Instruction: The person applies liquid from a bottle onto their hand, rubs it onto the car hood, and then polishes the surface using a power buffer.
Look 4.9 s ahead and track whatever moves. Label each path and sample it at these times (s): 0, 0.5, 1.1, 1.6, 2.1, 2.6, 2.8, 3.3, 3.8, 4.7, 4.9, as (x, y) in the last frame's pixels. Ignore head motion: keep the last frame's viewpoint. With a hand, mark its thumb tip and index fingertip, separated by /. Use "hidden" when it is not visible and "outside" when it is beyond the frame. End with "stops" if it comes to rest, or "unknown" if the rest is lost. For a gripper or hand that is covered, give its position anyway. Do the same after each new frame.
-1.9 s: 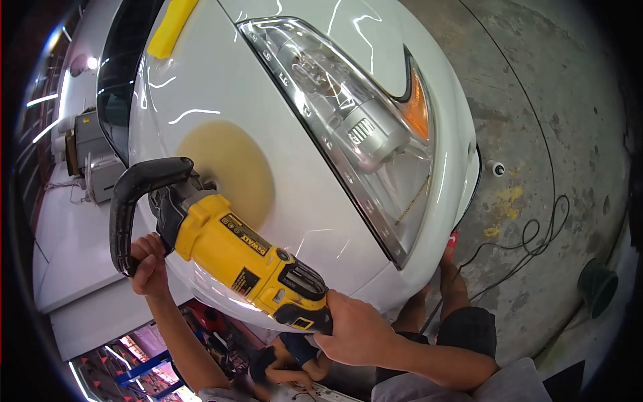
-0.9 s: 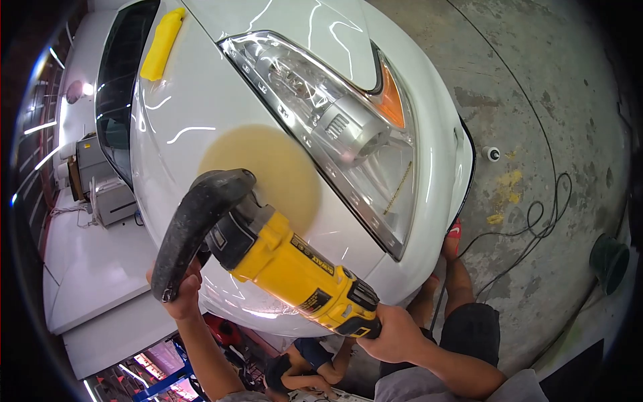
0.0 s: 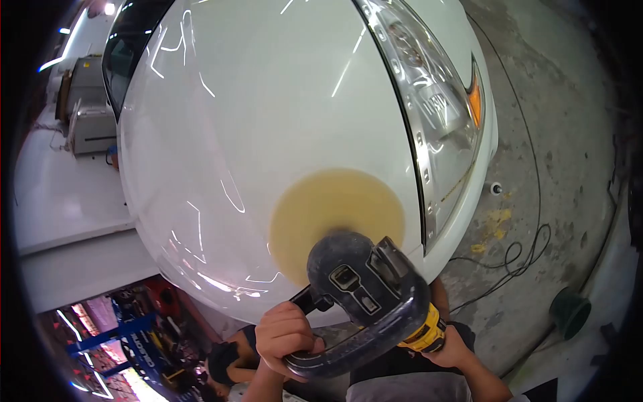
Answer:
yellow and black power buffer: (370, 293) (364, 267) (380, 220) (370, 181) (357, 80) (395, 170) (391, 220) (372, 286) (377, 270) (351, 292) (322, 222)
left hand: (324, 340)/(309, 345) (284, 343)/(266, 336) (284, 317)/(262, 313) (272, 290)/(250, 296) (257, 129)/(247, 131) (308, 243)/(303, 228) (319, 308)/(310, 294) (301, 371)/(284, 364) (290, 356)/(273, 350) (289, 371)/(290, 373) (269, 349)/(253, 336)
right hand: (418, 351)/(416, 339) (441, 333)/(441, 315) (490, 304)/(485, 273) (506, 271)/(496, 238) (526, 233)/(514, 207) (503, 291)/(497, 273) (480, 317)/(476, 302) (443, 344)/(440, 335) (490, 326)/(487, 299) (492, 321)/(483, 288) (540, 274)/(521, 224)

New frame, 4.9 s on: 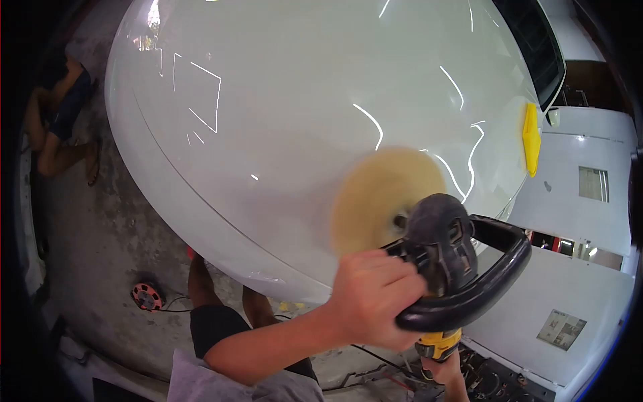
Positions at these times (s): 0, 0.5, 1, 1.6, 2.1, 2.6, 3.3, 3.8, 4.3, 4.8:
yellow and black power buffer: (437, 269) (391, 288) (443, 266) (492, 233) (486, 249) (424, 270) (471, 243) (504, 239) (477, 223) (482, 233)
left hand: (414, 321)/(410, 298) (396, 356)/(373, 336) (447, 310)/(450, 284) (515, 245)/(510, 235) (510, 251)/(506, 239) (426, 317)/(428, 304) (505, 257)/(498, 246) (534, 195)/(532, 181) (528, 171)/(528, 165) (532, 196)/(536, 183)
right hand: (421, 363)/(426, 340) (385, 364)/(388, 342) (434, 370)/(439, 353) (465, 329)/(465, 319) (446, 338)/(447, 330) (369, 362)/(374, 349) (418, 346)/(421, 332) (441, 329)/(438, 302) (417, 324)/(415, 295) (428, 325)/(424, 305)

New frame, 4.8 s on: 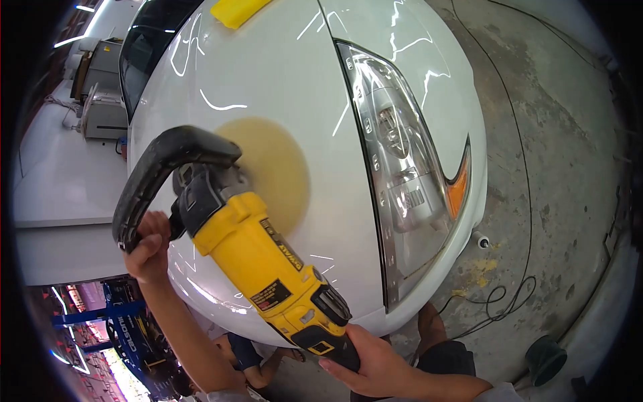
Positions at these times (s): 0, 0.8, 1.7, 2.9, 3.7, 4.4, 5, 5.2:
yellow and black power buffer: (244, 239) (311, 227) (297, 225) (335, 337) (324, 335) (289, 317) (312, 249) (328, 254)
left hand: (152, 243)/(145, 246) (194, 233)/(189, 233) (192, 211)/(191, 206) (276, 363)/(269, 358) (268, 363)/(259, 352) (216, 308)/(210, 309) (180, 135)/(166, 144) (193, 128)/(173, 139)
right hand: (329, 360)/(337, 329) (388, 372)/(387, 333) (373, 352)/(372, 328) (354, 391)/(356, 385) (351, 388)/(355, 376) (332, 388)/(342, 368) (347, 377)/(335, 354) (353, 380)/(339, 360)

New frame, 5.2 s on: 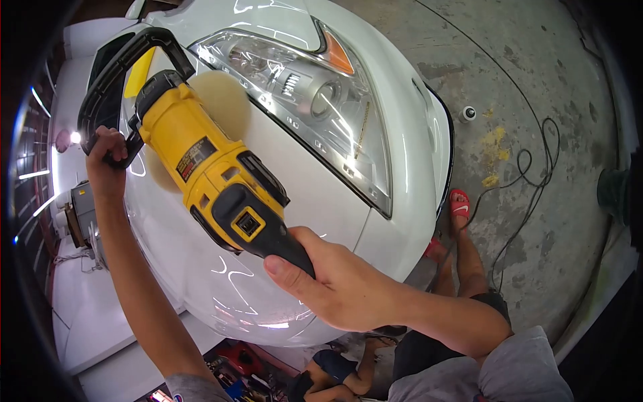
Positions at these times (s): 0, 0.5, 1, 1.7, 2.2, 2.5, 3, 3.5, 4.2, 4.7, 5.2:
yellow and black power buffer: (189, 141) (243, 191) (340, 269) (358, 287) (306, 298) (330, 265) (323, 280) (289, 254) (233, 154) (228, 114) (244, 158)
left hand: (113, 136)/(106, 148) (147, 174)/(139, 182) (261, 278)/(245, 266) (294, 313)/(286, 316) (246, 324)/(241, 324) (258, 312)/(250, 316) (247, 336)/(239, 337) (235, 322)/(224, 323) (188, 235)/(177, 243) (167, 188)/(158, 201) (179, 224)/(180, 239)
right hand: (271, 263)/(284, 263) (349, 329)/(341, 309) (403, 360)/(394, 344) (418, 354)/(420, 337) (392, 354)/(392, 333) (422, 339)/(426, 329) (431, 328)/(432, 318) (427, 288)/(433, 279) (416, 177)/(414, 158) (406, 129)/(403, 114) (401, 166)/(401, 149)

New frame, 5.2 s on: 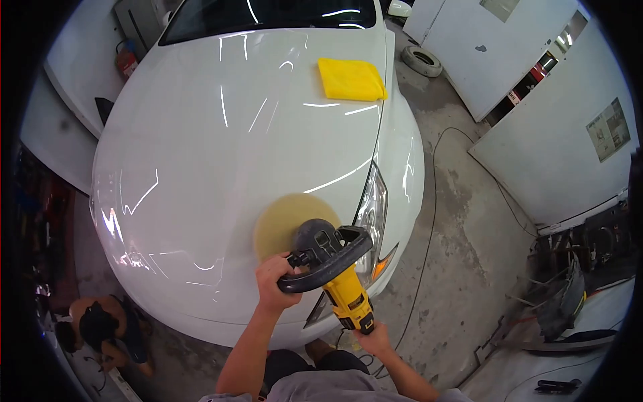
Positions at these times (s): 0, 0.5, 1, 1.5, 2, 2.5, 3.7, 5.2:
yellow and black power buffer: (334, 271) (344, 248) (347, 235) (349, 246) (343, 256) (316, 303) (310, 274) (281, 272)
left hand: (298, 267)/(291, 273) (306, 239)/(302, 232) (313, 221)/(309, 212) (318, 230)/(316, 218) (321, 246)/(319, 238) (289, 307)/(282, 301) (277, 296)/(270, 279) (234, 305)/(229, 302)
right hand: (355, 328)/(359, 322) (364, 313)/(366, 304) (363, 306)/(366, 294) (355, 316)/(358, 307) (331, 328)/(335, 326) (316, 354)/(319, 352) (343, 340)/(347, 339) (361, 312)/(369, 303)

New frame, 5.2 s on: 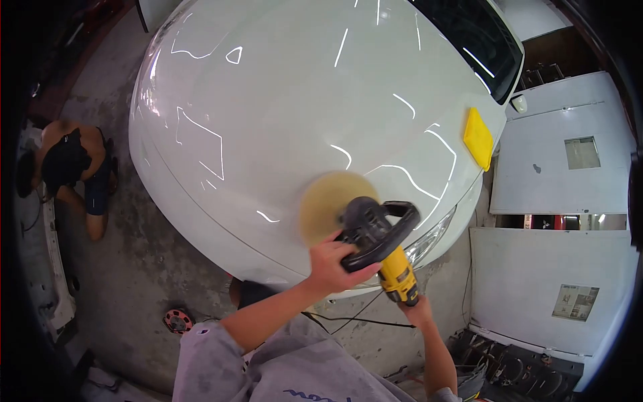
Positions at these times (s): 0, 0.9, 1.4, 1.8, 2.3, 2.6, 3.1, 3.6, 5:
yellow and black power buffer: (382, 246) (387, 242) (446, 209) (430, 235) (357, 275) (371, 265) (337, 277) (429, 239) (392, 263)
left hand: (375, 265)/(359, 257) (389, 257)/(370, 253) (462, 204)/(441, 197) (445, 230)/(427, 221) (348, 290)/(335, 279) (362, 276)/(348, 263) (336, 299)/(318, 283) (438, 215)/(416, 216) (401, 265)/(383, 256)
right hand: (398, 304)/(404, 300) (405, 298)/(410, 296) (434, 277)/(436, 277) (409, 296)/(411, 296) (352, 324)/(357, 322) (360, 317)/(366, 315) (336, 327)/(340, 319) (394, 299)/(397, 294) (358, 317)/(360, 312)

